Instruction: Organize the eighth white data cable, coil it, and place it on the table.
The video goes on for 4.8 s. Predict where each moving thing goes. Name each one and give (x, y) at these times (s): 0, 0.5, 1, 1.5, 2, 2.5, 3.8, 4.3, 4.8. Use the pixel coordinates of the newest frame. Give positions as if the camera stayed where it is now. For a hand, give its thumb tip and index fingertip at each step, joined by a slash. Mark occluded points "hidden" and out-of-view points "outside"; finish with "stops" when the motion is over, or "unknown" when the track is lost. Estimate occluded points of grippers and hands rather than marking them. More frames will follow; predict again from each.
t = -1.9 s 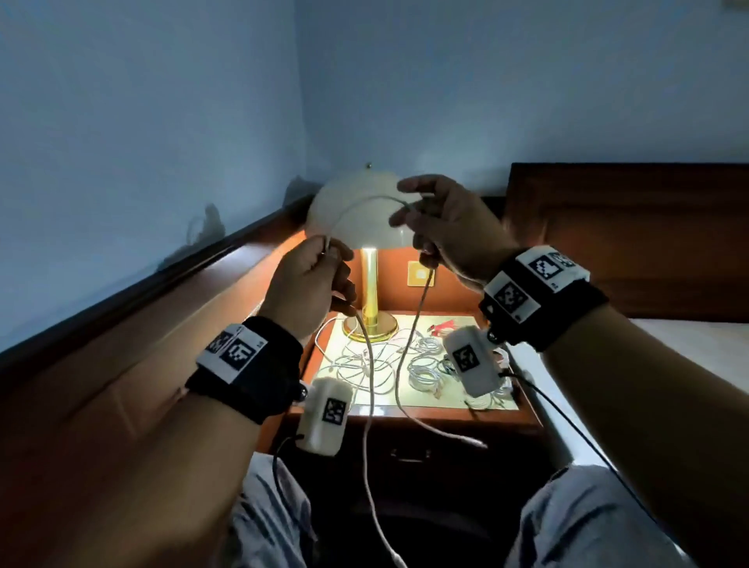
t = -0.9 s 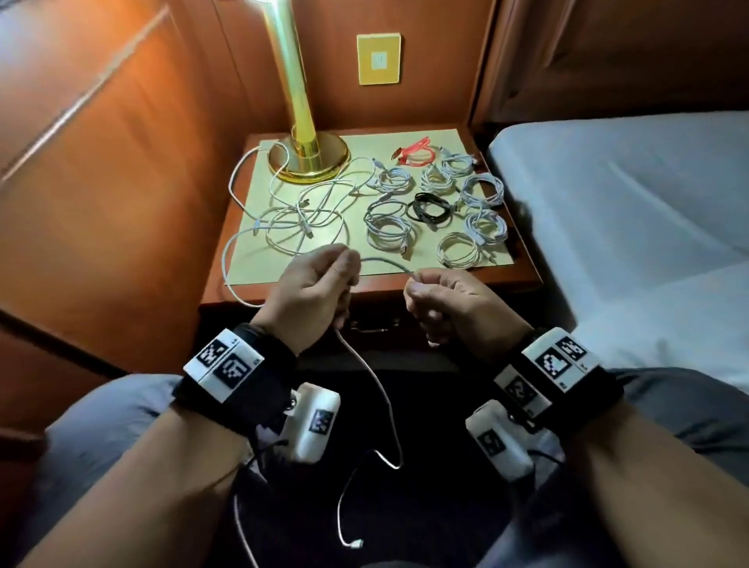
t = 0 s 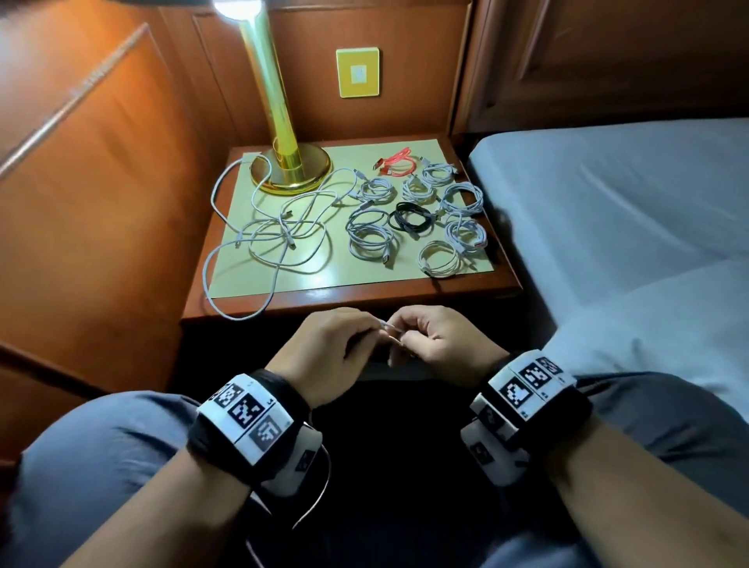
white data cable: (390, 333) (380, 315) (372, 325) (379, 323) (378, 317) (375, 321) (399, 298) (391, 339) (380, 333)
left hand: (380, 331)/(385, 335) (371, 314)/(368, 343) (350, 296)/(346, 330) (355, 303)/(356, 335) (349, 297)/(349, 323) (350, 297)/(350, 320) (384, 332)/(383, 334) (384, 334)/(378, 308) (374, 311)/(357, 331)
right hand: (403, 336)/(388, 346) (398, 314)/(400, 327) (394, 314)/(390, 327) (402, 301)/(396, 320) (403, 301)/(385, 310) (401, 314)/(394, 327) (402, 314)/(399, 328) (405, 305)/(414, 333) (402, 311)/(405, 339)

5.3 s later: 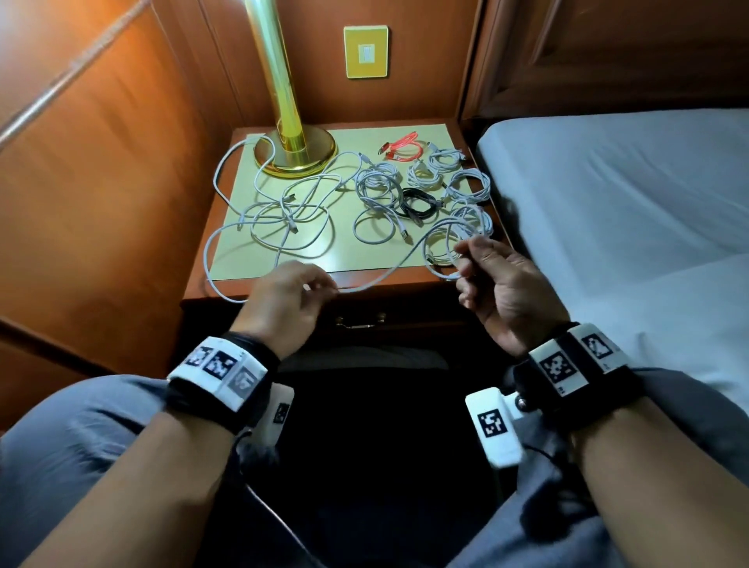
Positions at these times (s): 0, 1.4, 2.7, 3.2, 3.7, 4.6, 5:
white data cable: (442, 246) (410, 291) (382, 302) (390, 317) (399, 302) (391, 301) (404, 288)
left hand: (329, 292)/(336, 292) (349, 279)/(356, 278) (382, 306)/(360, 273) (388, 308)/(353, 248) (359, 260)/(352, 264) (347, 289)/(349, 286) (347, 304)/(339, 284)
right hand: (472, 240)/(457, 252) (435, 261)/(432, 285) (403, 288)/(401, 312) (400, 288)/(404, 321) (421, 275)/(419, 303) (417, 270)/(414, 300) (429, 260)/(424, 288)

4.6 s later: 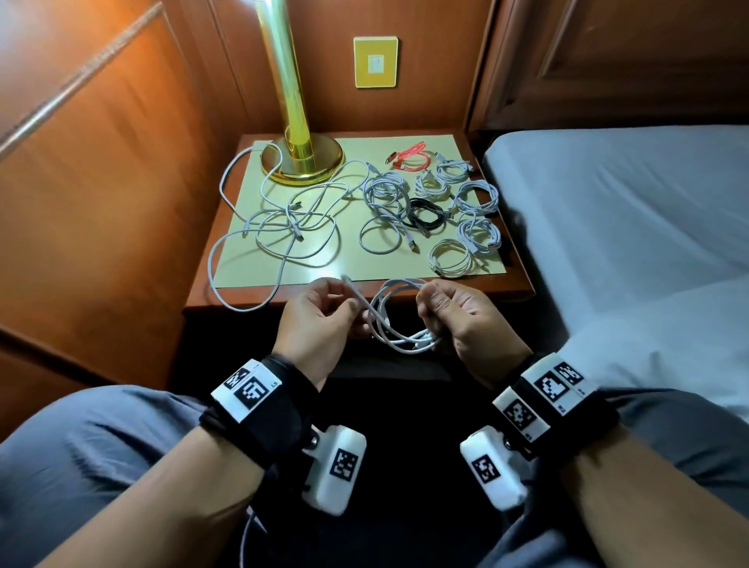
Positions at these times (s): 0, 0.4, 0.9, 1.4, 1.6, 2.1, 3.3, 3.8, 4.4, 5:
white data cable: (399, 315) (413, 302) (419, 297) (418, 290) (409, 300) (398, 313) (428, 286) (400, 305) (392, 303) (392, 311)
left hand: (354, 301)/(357, 298) (354, 317)/(347, 296) (370, 324)/(393, 312) (368, 317)/(375, 312) (371, 291)/(374, 289) (378, 302)/(384, 293) (414, 361)/(408, 339) (384, 309)/(384, 307) (374, 297)/(369, 295) (374, 313)/(378, 327)
right hand: (427, 284)/(423, 315) (439, 274)/(433, 302) (444, 267)/(439, 296) (452, 265)/(448, 290) (439, 270)/(435, 300) (424, 283)/(421, 312) (471, 261)/(462, 274) (429, 281)/(414, 302) (417, 291)/(412, 291) (412, 301)/(408, 296)

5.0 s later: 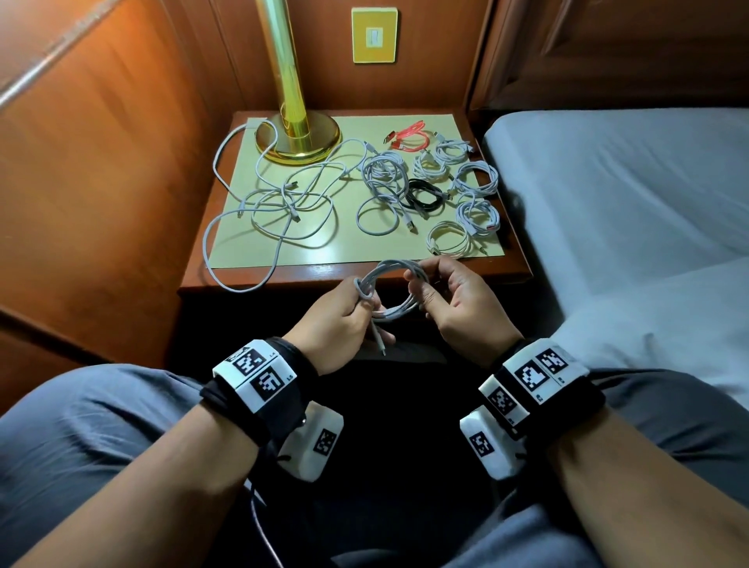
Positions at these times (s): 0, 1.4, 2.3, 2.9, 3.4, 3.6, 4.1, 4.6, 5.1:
white data cable: (390, 292) (393, 289) (398, 284) (382, 285) (399, 292) (405, 288) (402, 298) (401, 279) (397, 278)
left hand: (372, 294)/(376, 307) (363, 293)/(378, 299) (373, 284)/(377, 289) (352, 284)/(354, 270) (371, 304)/(375, 281) (374, 303)/(392, 288) (374, 296)/(381, 291) (374, 269)/(380, 278) (380, 265)/(393, 268)
right hand: (410, 281)/(406, 276) (411, 295)/(413, 299) (414, 289)/(413, 282) (416, 282)/(403, 278) (409, 300)/(412, 283) (407, 293)/(424, 290) (406, 307)/(403, 310) (415, 268)/(408, 295) (408, 268)/(409, 292)

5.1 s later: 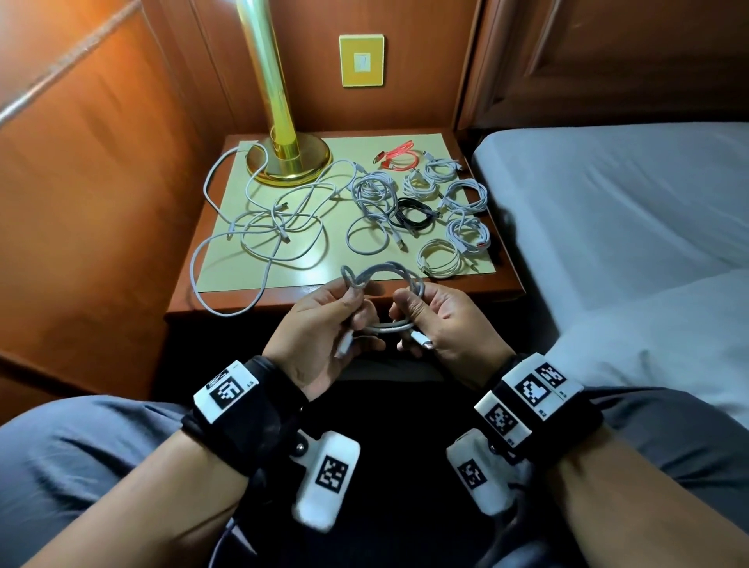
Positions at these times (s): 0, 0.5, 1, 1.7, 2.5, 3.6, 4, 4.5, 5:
white data cable: (384, 300) (386, 301) (386, 294) (422, 275) (393, 286) (373, 285) (381, 290) (381, 293) (369, 290)
left hand: (366, 287)/(380, 290) (361, 295)/(373, 298) (355, 285)/(370, 283) (353, 307)/(353, 302) (374, 308)/(381, 292) (351, 290)/(355, 274) (371, 317)/(376, 287) (374, 321)/(371, 289) (364, 315)/(359, 284)
right hand: (395, 290)/(397, 314) (397, 290)/(397, 311) (401, 289)/(404, 306) (440, 258)/(436, 270) (405, 290)/(404, 299) (389, 301)/(389, 302) (398, 291)/(397, 296) (391, 295)/(393, 304) (396, 299)/(398, 288)

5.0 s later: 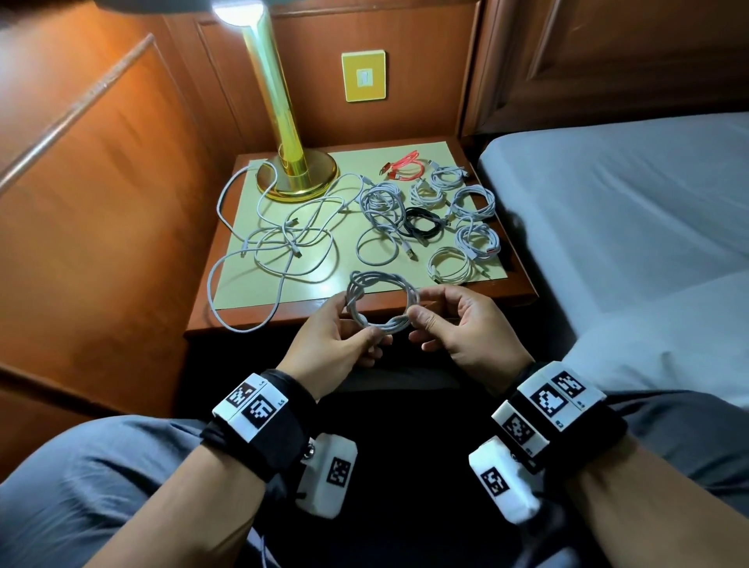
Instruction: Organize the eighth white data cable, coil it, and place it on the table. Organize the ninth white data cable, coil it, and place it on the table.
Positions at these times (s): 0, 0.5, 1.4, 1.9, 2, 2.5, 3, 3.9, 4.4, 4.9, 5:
white data cable: (382, 302) (384, 312) (390, 209) (352, 201) (339, 203) (315, 213) (298, 220) (374, 258) (362, 248) stops
white data cable: (283, 254) (283, 254) (283, 254) (273, 223) (272, 222) (280, 243) (267, 253) (287, 243) (261, 247) (263, 234) (268, 239)
left hand: (378, 327)/(371, 296) (377, 306)/(375, 302) (346, 251)/(335, 235) (314, 247)/(297, 243) (308, 245)/(289, 242) (265, 208)/(270, 204) (241, 236)/(233, 230) (279, 240)/(267, 228) (221, 233)/(218, 252) (239, 216)/(246, 225) (245, 231)/(255, 242)
right hand: (409, 310)/(410, 298) (415, 306)/(412, 305) (431, 225)/(431, 226) (392, 220)/(392, 222) (377, 220)/(377, 222) (347, 237)/(347, 240) (334, 242)/(331, 245) (402, 256)/(409, 268) (381, 225)/(388, 235) (286, 259)/(297, 208) (285, 268)/(296, 214)

